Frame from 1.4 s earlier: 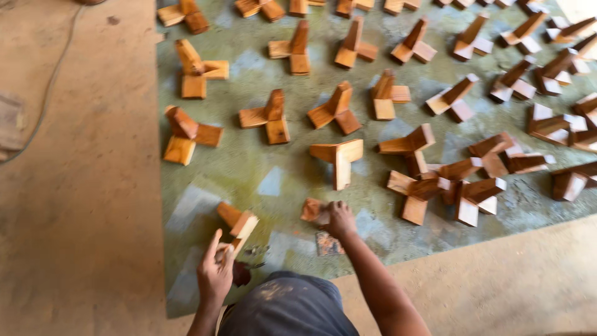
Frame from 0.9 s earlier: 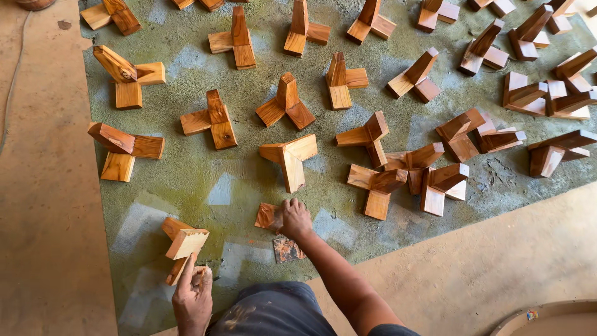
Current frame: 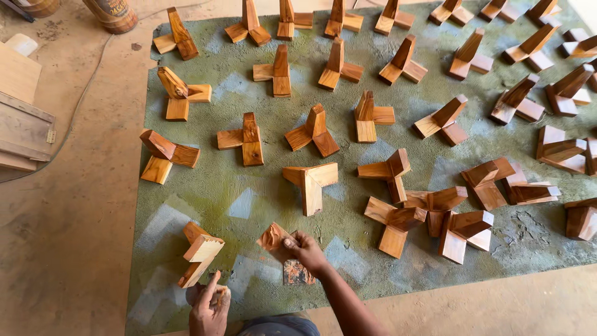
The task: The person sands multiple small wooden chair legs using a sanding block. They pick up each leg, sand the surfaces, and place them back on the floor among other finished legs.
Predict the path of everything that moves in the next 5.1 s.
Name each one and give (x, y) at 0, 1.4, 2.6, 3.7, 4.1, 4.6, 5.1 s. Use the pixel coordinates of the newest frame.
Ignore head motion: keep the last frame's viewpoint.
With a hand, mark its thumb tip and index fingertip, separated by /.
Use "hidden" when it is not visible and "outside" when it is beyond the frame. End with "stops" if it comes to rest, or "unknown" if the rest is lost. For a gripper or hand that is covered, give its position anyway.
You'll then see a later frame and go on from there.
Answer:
three-pronged wooden chair leg: (166, 155) (166, 155) (166, 155) (139, 219) (120, 250) (137, 247) (143, 251)
small square sheet with orange putty: (277, 242) outside outside outside stops
left hand: (227, 292)/(217, 273) outside outside outside outside outside/(8, 214) (1, 231)/(28, 226)
right hand: (285, 242)/(287, 244) outside outside/(6, 270) outside outside outside outside

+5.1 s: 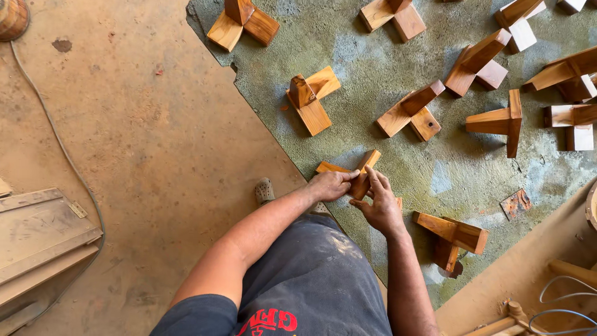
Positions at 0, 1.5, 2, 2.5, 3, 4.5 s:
three-pronged wooden chair leg: (355, 174) (346, 170) (347, 176) (344, 179) (346, 179) (351, 178)
left hand: (348, 185)/(359, 171) (311, 193)/(318, 174) (337, 203)/(347, 178) (337, 210)/(352, 179) (345, 217)/(347, 176) (343, 215)/(351, 184)
right hand: (348, 202)/(367, 164) (340, 179)/(365, 162) (377, 155)/(375, 156) (377, 161)/(371, 162) (384, 161)/(374, 162) (387, 160)/(377, 161)

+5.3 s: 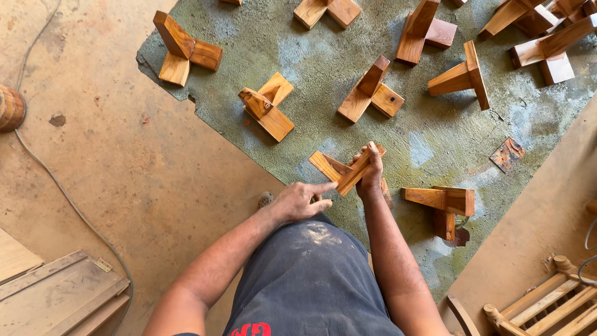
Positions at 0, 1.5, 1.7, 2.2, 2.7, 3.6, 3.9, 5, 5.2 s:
three-pronged wooden chair leg: (346, 170) (350, 170) (344, 174) (321, 187) (370, 188) (401, 213) (356, 195) (325, 189) (328, 192)
left hand: (327, 204)/(332, 184) (319, 196)/(327, 181) (325, 199)/(335, 180) (314, 166)/(285, 132) (322, 159)/(305, 128) (342, 219)/(346, 204) (314, 174)/(312, 171) (329, 193)/(337, 178) (331, 190)/(343, 174)
right hand: (372, 143)/(364, 147) (382, 144)/(370, 150) (369, 150)/(344, 158) (351, 161)/(308, 167) (409, 170)/(371, 163) (443, 213)/(403, 197) (390, 183)/(354, 181) (347, 167)/(314, 173) (347, 167)/(315, 172)

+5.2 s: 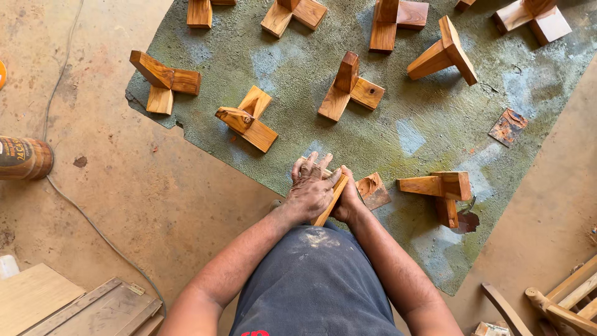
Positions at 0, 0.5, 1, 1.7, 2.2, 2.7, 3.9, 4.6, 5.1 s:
three-pronged wooden chair leg: (328, 191) (328, 191) (327, 190) (330, 193) (329, 190) (329, 195) (330, 191) (330, 184) (340, 160)
left hand: (330, 190)/(339, 172) (327, 196)/(335, 176) (322, 203)/(334, 188) (328, 188)/(340, 177) (313, 207)/(328, 200) (328, 184)/(344, 182) (327, 185)/(337, 178) (306, 187)/(319, 179) (303, 180)/(305, 165)
right hand: (344, 164)/(313, 174) (343, 165)/(314, 176) (346, 167)/(319, 178) (346, 165)/(319, 176) (349, 165)/(322, 177) (346, 165)/(319, 175) (346, 164)/(316, 175) (364, 163)/(326, 176) (354, 172)/(342, 171)

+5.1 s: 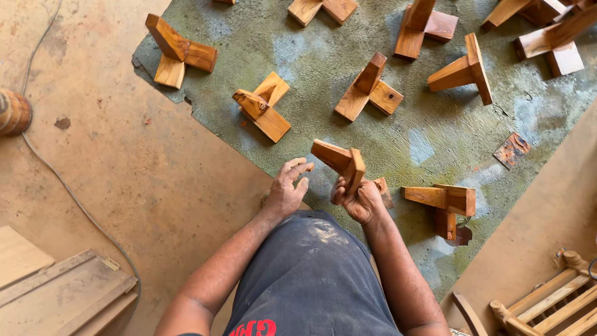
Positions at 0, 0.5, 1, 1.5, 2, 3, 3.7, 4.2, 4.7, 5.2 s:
left hand: (306, 180)/(310, 165) (330, 173)/(333, 153) (342, 168)/(348, 148) (340, 169)/(347, 147) (338, 199)/(344, 180) (309, 179)/(324, 160) (303, 176)/(320, 159) (296, 174)/(312, 160) (303, 173)/(321, 162) (304, 166)/(322, 153)
right hand: (354, 177)/(342, 175) (384, 141)/(375, 144) (373, 118)/(351, 123) (375, 120)/(351, 127) (374, 120)/(350, 129) (365, 123)/(345, 131) (363, 124)/(343, 132) stops

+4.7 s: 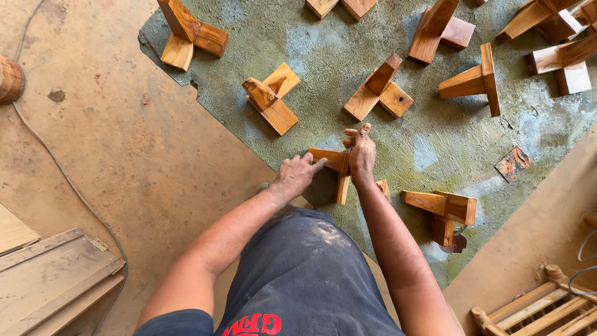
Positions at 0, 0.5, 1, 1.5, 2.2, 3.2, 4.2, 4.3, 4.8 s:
three-pronged wooden chair leg: (338, 166) (338, 166) (340, 166) (342, 154) (335, 157) (333, 159) (347, 164) stops
left hand: (304, 170)/(324, 160) (306, 163)/(325, 151) (289, 187)/(295, 173) (305, 186)/(311, 172) (315, 170)/(333, 163) (316, 183)/(329, 168) (311, 188)/(312, 164) (310, 191)/(314, 167) (309, 192)/(312, 174)
right hand: (368, 126)/(346, 133) (366, 125)/(345, 132) (383, 171)/(368, 164) (351, 189)/(361, 175) (340, 194)/(352, 176) (337, 196)/(349, 176) (350, 168)/(357, 173) stops

